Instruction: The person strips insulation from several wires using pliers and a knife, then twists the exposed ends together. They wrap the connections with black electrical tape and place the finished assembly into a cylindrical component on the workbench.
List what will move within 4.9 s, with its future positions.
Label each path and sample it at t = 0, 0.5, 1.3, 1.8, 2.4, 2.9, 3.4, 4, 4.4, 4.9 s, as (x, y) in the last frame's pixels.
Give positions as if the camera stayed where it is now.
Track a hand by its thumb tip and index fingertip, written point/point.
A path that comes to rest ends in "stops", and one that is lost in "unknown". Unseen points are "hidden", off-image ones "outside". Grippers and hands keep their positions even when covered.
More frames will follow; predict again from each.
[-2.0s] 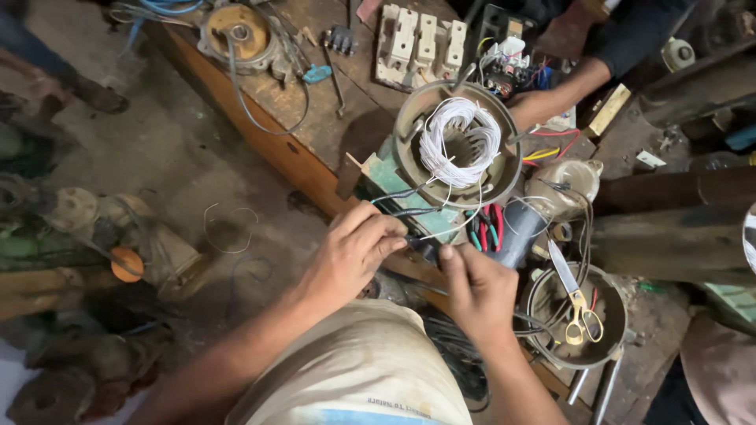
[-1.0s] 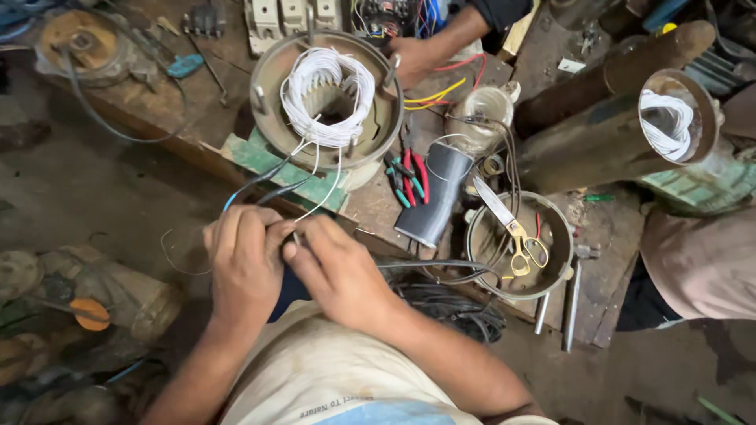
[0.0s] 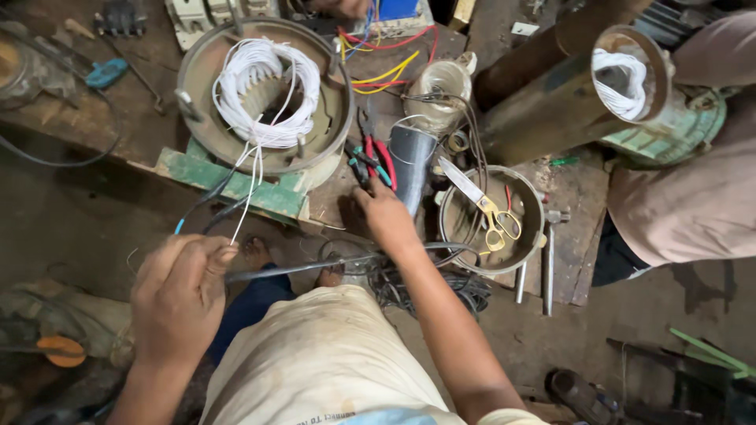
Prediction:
small roll of black electrical tape: (358, 196) (327, 179) stops
gold-handled scissors: (487, 207) (487, 207) (487, 267) (480, 282) (411, 281) (398, 265) (400, 240) (394, 237) (402, 233) (402, 230)
curled dark grey rubber sheet: (409, 165) (409, 165) (412, 173) (482, 148) (422, 183) (417, 181) (402, 175) stops
left hand: (234, 243)/(224, 243) (405, 235)/(404, 231) (428, 197)/(417, 196) (456, 176)/(446, 143) (405, 207)/(405, 190) (399, 209)/(399, 186) (396, 190)/(392, 169) (388, 190)/(385, 173) (393, 188)/(392, 172) (394, 189)/(391, 176)
right hand: (362, 211)/(351, 187) (492, 239)/(508, 223) (472, 296)/(473, 313) (456, 312)/(454, 317) (412, 304)/(400, 323) (390, 289)/(389, 308) (395, 259)/(396, 278) (388, 253)/(391, 272) (404, 251)/(398, 270) (404, 250)/(401, 268)

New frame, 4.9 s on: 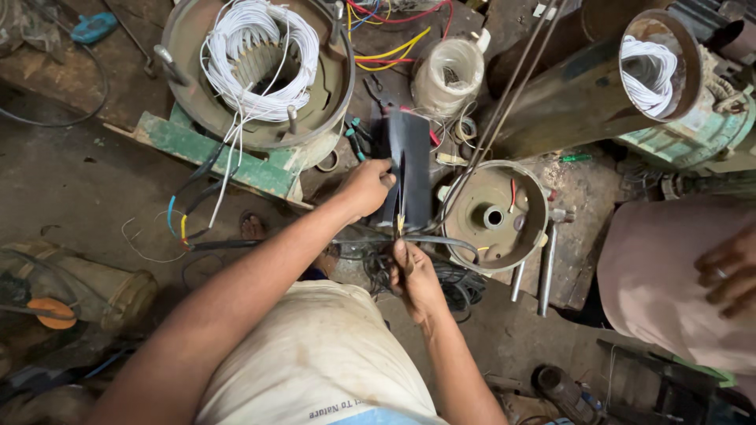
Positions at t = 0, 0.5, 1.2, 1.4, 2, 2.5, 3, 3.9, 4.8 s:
gold-handled scissors: (400, 220) (423, 249) (437, 188) (457, 180) (489, 195) stops
curled dark grey rubber sheet: (404, 168) (404, 158) (409, 164) (425, 160) (419, 164) stops
narrow grey rubber tape strip: hidden hidden hidden hidden (394, 225) (347, 245) (310, 260) (236, 290) (205, 290)
left hand: (395, 175)/(393, 161) (402, 173)/(406, 142) (402, 155)/(407, 128) (412, 143)/(422, 120) (381, 257)/(410, 250) (321, 262)/(319, 223) (307, 250)/(308, 246) (221, 300)/(231, 289) (191, 288)/(206, 284)
right hand: (401, 240)/(396, 260) (416, 279)/(424, 288) (435, 223)/(458, 205) (468, 211)/(476, 197) (492, 221)/(507, 213) (379, 255)/(371, 238) (324, 306)/(320, 271) (249, 301)/(245, 288) (214, 299)/(212, 285)

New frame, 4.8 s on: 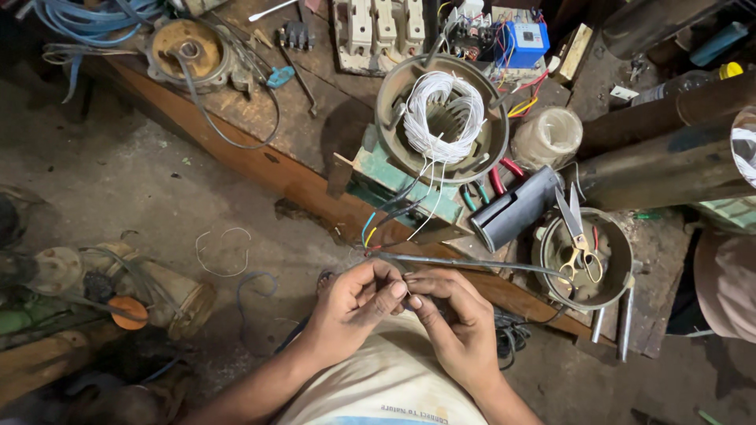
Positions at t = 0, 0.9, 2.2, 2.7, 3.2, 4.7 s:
narrow grey rubber tape strip: (405, 293) (398, 297) (435, 324) (445, 298) (450, 290) (470, 268)
left hand: (397, 289)/(400, 289) (393, 302)/(393, 296) (382, 330)/(386, 319) (406, 314)/(407, 308) (422, 314)/(415, 309) (481, 294)/(469, 280)
right hand: (413, 301)/(413, 289) (402, 311)/(404, 294) (486, 325)/(486, 326) (481, 306)/(481, 304) (481, 293)/(480, 293) (485, 284)/(486, 274)

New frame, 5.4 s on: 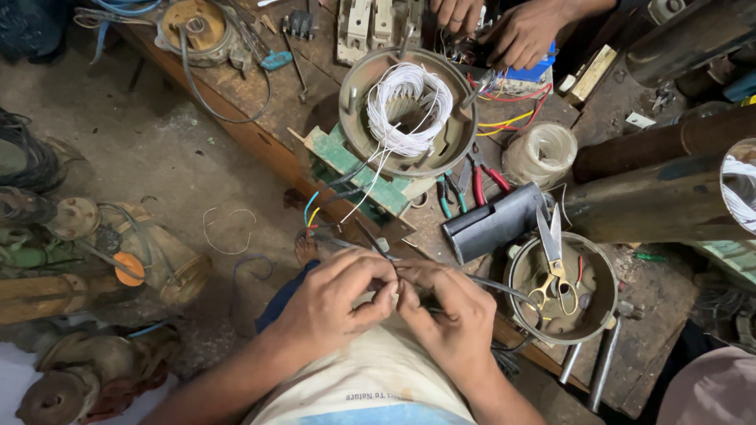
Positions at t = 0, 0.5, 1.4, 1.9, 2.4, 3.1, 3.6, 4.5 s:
narrow grey rubber tape strip: (390, 262) (389, 265) (388, 276) (385, 268) (390, 260) (439, 247) (419, 213) (384, 228)
black cable with coloured wire ends: (343, 243) (343, 243) (343, 243) (343, 243) (343, 243) (342, 242) (331, 246) (337, 229)
left hand: (392, 289)/(386, 273) (388, 286)/(380, 272) (381, 285)/(377, 266) (383, 287)/(381, 269) (379, 293)/(376, 277) (328, 238)/(321, 218) (353, 223)/(350, 207) (349, 231)/(348, 202)
right hand: (400, 289)/(411, 276) (401, 287)/(405, 271) (396, 276)/(401, 270) (402, 279)/(405, 271) (406, 272)/(406, 264) (442, 247)/(442, 230) (457, 181)/(448, 167) (379, 231)/(380, 226)

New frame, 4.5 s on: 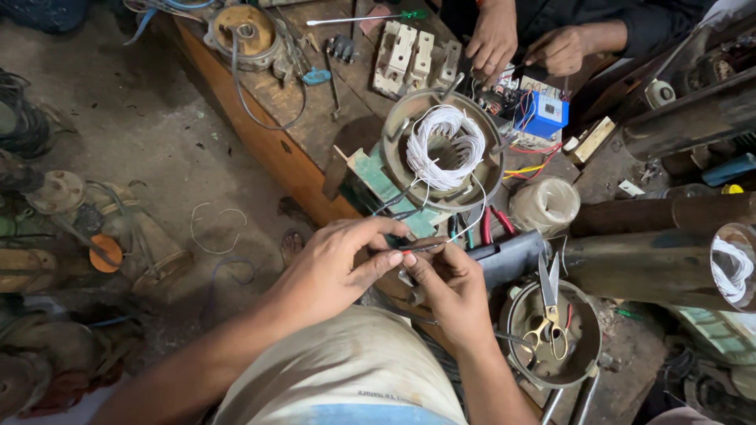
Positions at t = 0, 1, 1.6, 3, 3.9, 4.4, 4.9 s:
narrow grey rubber tape strip: (416, 257) (403, 310) (415, 222) (414, 293) (419, 317) (406, 217) (426, 315)
black cable with coloured wire ends: (384, 254) (390, 267) (397, 266) (405, 265) (412, 264) (408, 252) (409, 255)
left hand: (396, 258)/(396, 230) (390, 275)/(404, 261) (407, 274)/(419, 244) (404, 266)/(410, 254) (405, 269)/(412, 256) (417, 278)/(417, 255) (396, 289)/(407, 262)
right hand: (411, 260)/(411, 255) (422, 269)/(423, 278) (427, 246)/(431, 231) (427, 272)/(426, 284) (429, 271)/(425, 284) (424, 233)/(435, 224) (424, 267)/(420, 264)

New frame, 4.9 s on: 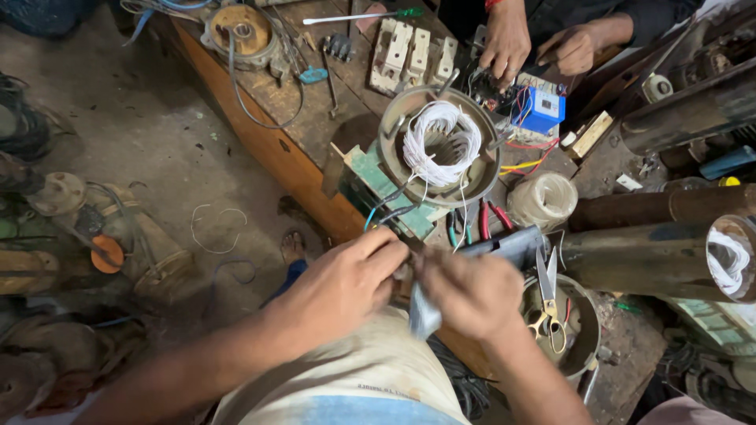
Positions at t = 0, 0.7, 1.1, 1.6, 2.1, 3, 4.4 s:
narrow grey rubber tape strip: (423, 309) (414, 299) (412, 226) (412, 298) (405, 223) (401, 220) (408, 288)
left hand: (394, 284)/(404, 257) (397, 265)/(401, 259) (392, 276)/(393, 260) (393, 274)/(400, 258) (388, 276)/(394, 252) (391, 272)/(390, 248) (389, 269)/(397, 256)
right hand: (421, 263)/(417, 260) (418, 272)/(418, 271) (427, 231)/(416, 209) (418, 268)/(415, 254) (417, 230)/(416, 217) (415, 228)/(412, 216) (417, 271)/(414, 259)

